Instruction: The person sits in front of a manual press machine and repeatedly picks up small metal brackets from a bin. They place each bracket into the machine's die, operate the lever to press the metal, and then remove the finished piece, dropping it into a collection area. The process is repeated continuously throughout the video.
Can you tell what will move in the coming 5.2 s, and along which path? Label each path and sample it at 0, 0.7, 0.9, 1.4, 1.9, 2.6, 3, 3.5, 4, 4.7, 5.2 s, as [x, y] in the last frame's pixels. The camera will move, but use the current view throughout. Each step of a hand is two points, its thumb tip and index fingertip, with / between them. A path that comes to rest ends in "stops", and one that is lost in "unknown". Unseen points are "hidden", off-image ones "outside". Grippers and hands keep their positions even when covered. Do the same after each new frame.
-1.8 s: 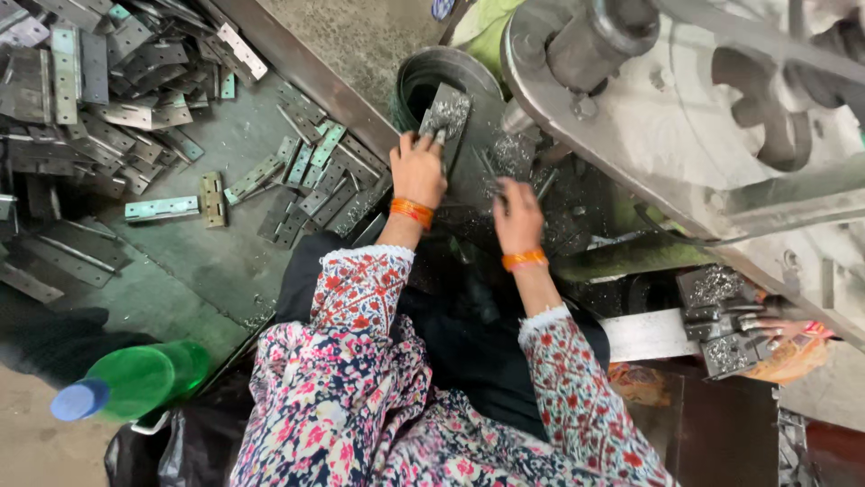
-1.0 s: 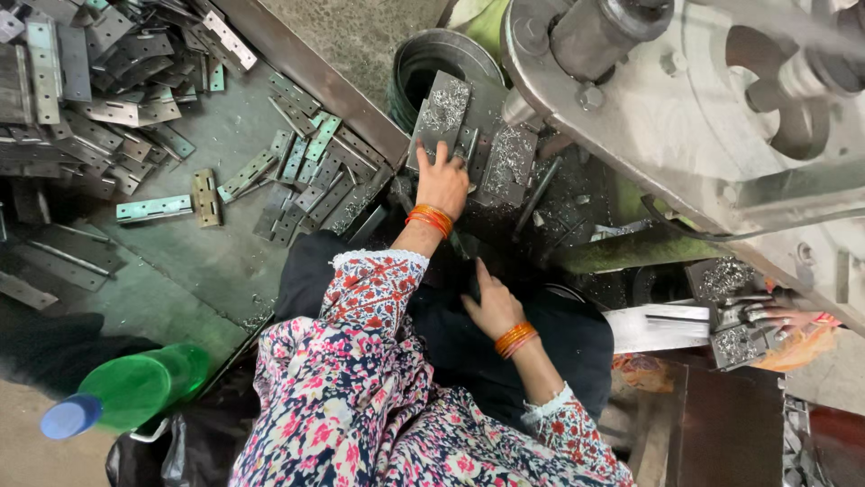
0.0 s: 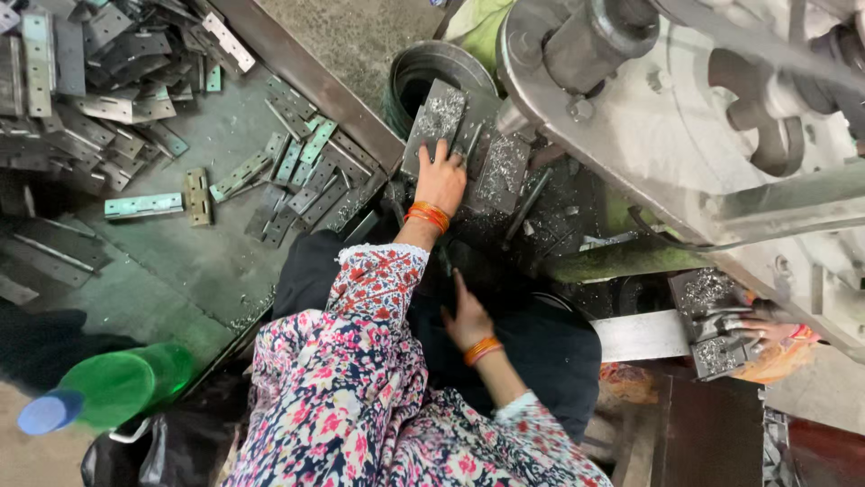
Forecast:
press lever with dark handle: [449, 265] [444, 277] [449, 268] [446, 272] [458, 246] [457, 249] [457, 251] [454, 252] [444, 265] [447, 269] [446, 274]
steel hinge bracket: [472, 139] [470, 137] [471, 130] [474, 127] [483, 124] [483, 124] [483, 124] [483, 124] hidden hidden hidden
steel hinge bracket: hidden hidden hidden hidden hidden [296, 154] [465, 169] [464, 157] [468, 146] [472, 140] [477, 133]
left hand: [459, 173]/[457, 165] [457, 171]/[455, 165] [456, 174]/[456, 165] [459, 167]/[457, 159] [329, 192]/[318, 174] [310, 185]/[316, 152] [468, 219]/[472, 210] [453, 184]/[450, 174] [456, 185]/[452, 178] [458, 174]/[457, 164] [460, 169]/[458, 162]
right hand: [441, 307]/[458, 268] [436, 317]/[452, 278] [442, 310]/[458, 267] [438, 308]/[453, 272] [463, 284]/[472, 248] [459, 288]/[468, 251] [458, 287]/[466, 252] [453, 290]/[463, 252] [438, 315]/[458, 274] stops

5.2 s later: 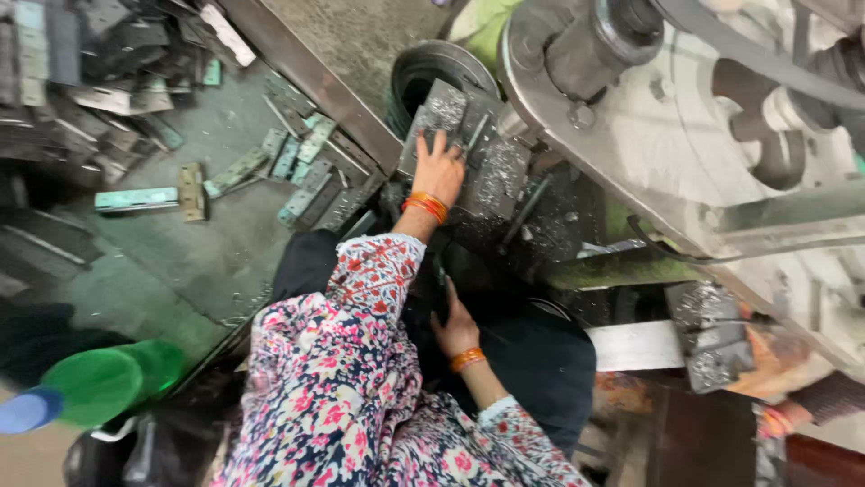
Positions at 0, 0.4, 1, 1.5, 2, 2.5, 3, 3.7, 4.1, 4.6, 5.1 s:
press lever with dark handle: [442, 275] [447, 258] [447, 256] [451, 253] [447, 254] [447, 254] [448, 252] [448, 255] [444, 264] [437, 269] [437, 273]
steel hinge bracket: [476, 131] [474, 125] [474, 134] [462, 174] [479, 191] [460, 169] [462, 156] [464, 142] [469, 141] [467, 131] [471, 124]
left hand: [458, 167]/[456, 160] [457, 166]/[460, 150] [459, 173]/[458, 159] [445, 209]/[446, 191] [452, 185]/[451, 170] [442, 166]/[444, 139] [448, 189]/[447, 178] [453, 176]/[452, 169] [454, 175]/[455, 161] [450, 172]/[448, 162] [454, 166]/[452, 156]
right hand: [430, 312]/[449, 273] [445, 301]/[460, 261] [447, 300]/[460, 258] [449, 294]/[461, 253] [488, 238]/[508, 210] [464, 206]/[465, 189] [454, 291]/[468, 256] [445, 299]/[461, 259] [435, 308]/[455, 264] [427, 314]/[446, 273] [426, 314]/[445, 274]

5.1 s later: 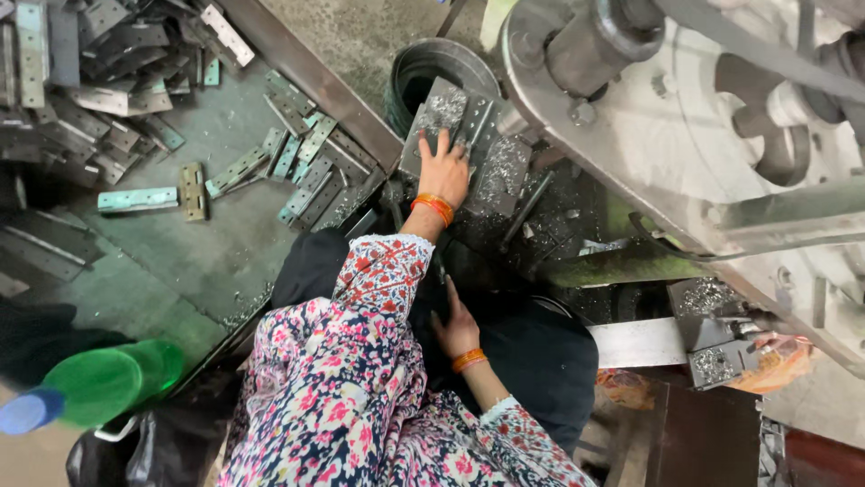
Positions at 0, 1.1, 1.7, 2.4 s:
press lever with dark handle: [443, 273] [447, 245] [445, 247] [445, 263]
steel hinge bracket: hidden [322, 187] [402, 153] [466, 153]
left hand: [462, 167]/[460, 158] [313, 214]/[309, 186] [390, 170]/[386, 136] [452, 190]/[446, 178]
right hand: [433, 314]/[452, 275] [449, 291]/[461, 251] [448, 296]/[461, 255] [441, 308]/[455, 264]

